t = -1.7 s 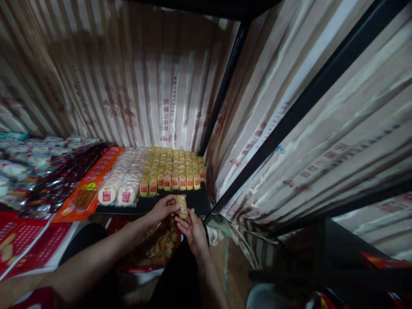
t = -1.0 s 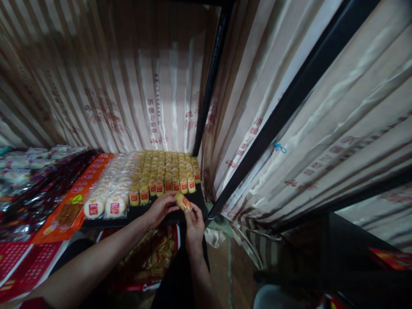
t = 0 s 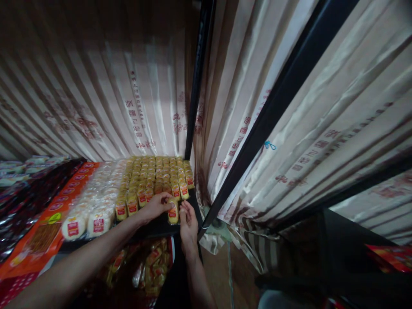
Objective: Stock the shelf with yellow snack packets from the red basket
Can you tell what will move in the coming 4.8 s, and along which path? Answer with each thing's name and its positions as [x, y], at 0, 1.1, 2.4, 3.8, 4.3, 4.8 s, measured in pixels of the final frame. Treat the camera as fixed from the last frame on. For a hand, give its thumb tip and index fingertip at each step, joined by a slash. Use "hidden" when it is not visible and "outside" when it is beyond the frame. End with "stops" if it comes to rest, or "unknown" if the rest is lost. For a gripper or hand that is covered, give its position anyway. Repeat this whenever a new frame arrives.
yellow snack packet with red label: [173, 211] [190, 183] [191, 185] stops
left hand: [176, 205]/[175, 201] [192, 182]/[194, 177] [191, 183]/[194, 180] [159, 243]/[163, 242] unknown

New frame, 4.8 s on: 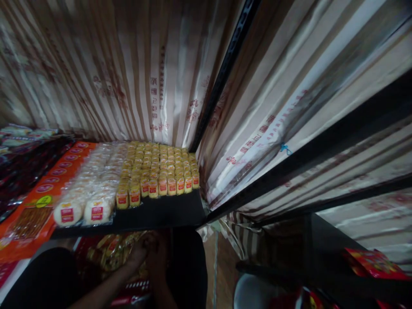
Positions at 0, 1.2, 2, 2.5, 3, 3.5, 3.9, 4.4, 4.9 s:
yellow snack packet with red label: hidden [167, 236] [171, 229] [174, 217] [185, 184] [195, 182] stops
left hand: [152, 242]/[156, 240] [163, 242]/[163, 234] [176, 236]/[173, 222] [176, 223]/[175, 210] [185, 187]/[188, 176] [197, 184]/[202, 177] [199, 184]/[202, 180] [198, 183]/[200, 177] [199, 188]/[199, 186]
right hand: [155, 241]/[152, 233] [169, 251]/[169, 235] [179, 255]/[177, 238] [184, 233]/[184, 220] [185, 209]/[186, 196] [194, 206]/[198, 194] [194, 205]/[199, 192] [192, 203]/[196, 189] [192, 203]/[195, 189]

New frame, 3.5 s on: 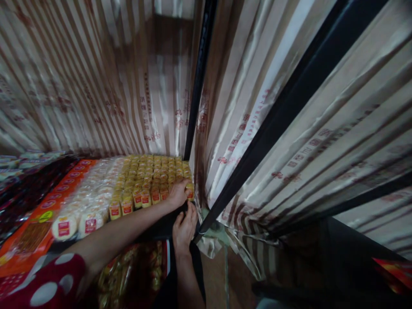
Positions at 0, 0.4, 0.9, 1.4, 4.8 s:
left hand: [188, 190]/[193, 183] [190, 190]/[193, 186] [190, 190]/[192, 183] [191, 195]/[191, 193] [131, 252]/[135, 250]
right hand: [184, 213]/[189, 201] [186, 212]/[191, 199] [185, 211]/[188, 196] [185, 210]/[188, 196] [126, 253]/[129, 246]

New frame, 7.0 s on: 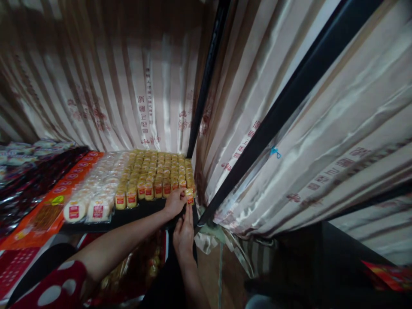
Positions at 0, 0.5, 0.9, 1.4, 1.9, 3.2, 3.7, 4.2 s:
left hand: [186, 197]/[187, 191] [189, 194]/[189, 186] [189, 194]/[193, 188] [188, 195]/[194, 187] [167, 227]/[174, 224] unknown
right hand: [182, 220]/[188, 204] [185, 213]/[191, 198] [182, 209]/[191, 196] [185, 210]/[190, 199] [180, 214]/[182, 202] unknown

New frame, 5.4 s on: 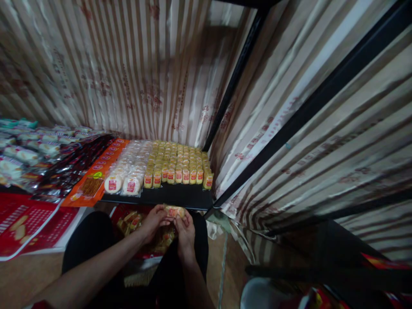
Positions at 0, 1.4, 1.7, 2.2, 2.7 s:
yellow snack packet with red label: [174, 212] [198, 180] [200, 180] [201, 181] [200, 178]
left hand: [169, 212]/[167, 210] [199, 180]/[198, 173] [200, 180]/[202, 174] [201, 181]/[203, 176] [197, 188]/[202, 183]
right hand: [178, 217]/[184, 210] [200, 198]/[201, 190] [202, 195]/[203, 185] [202, 194]/[202, 183] [199, 191]/[200, 184]

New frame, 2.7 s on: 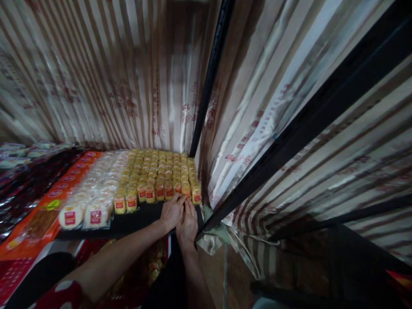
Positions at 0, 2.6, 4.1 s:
left hand: [181, 206]/[188, 198] [135, 257]/[138, 250] [128, 264]/[133, 257]

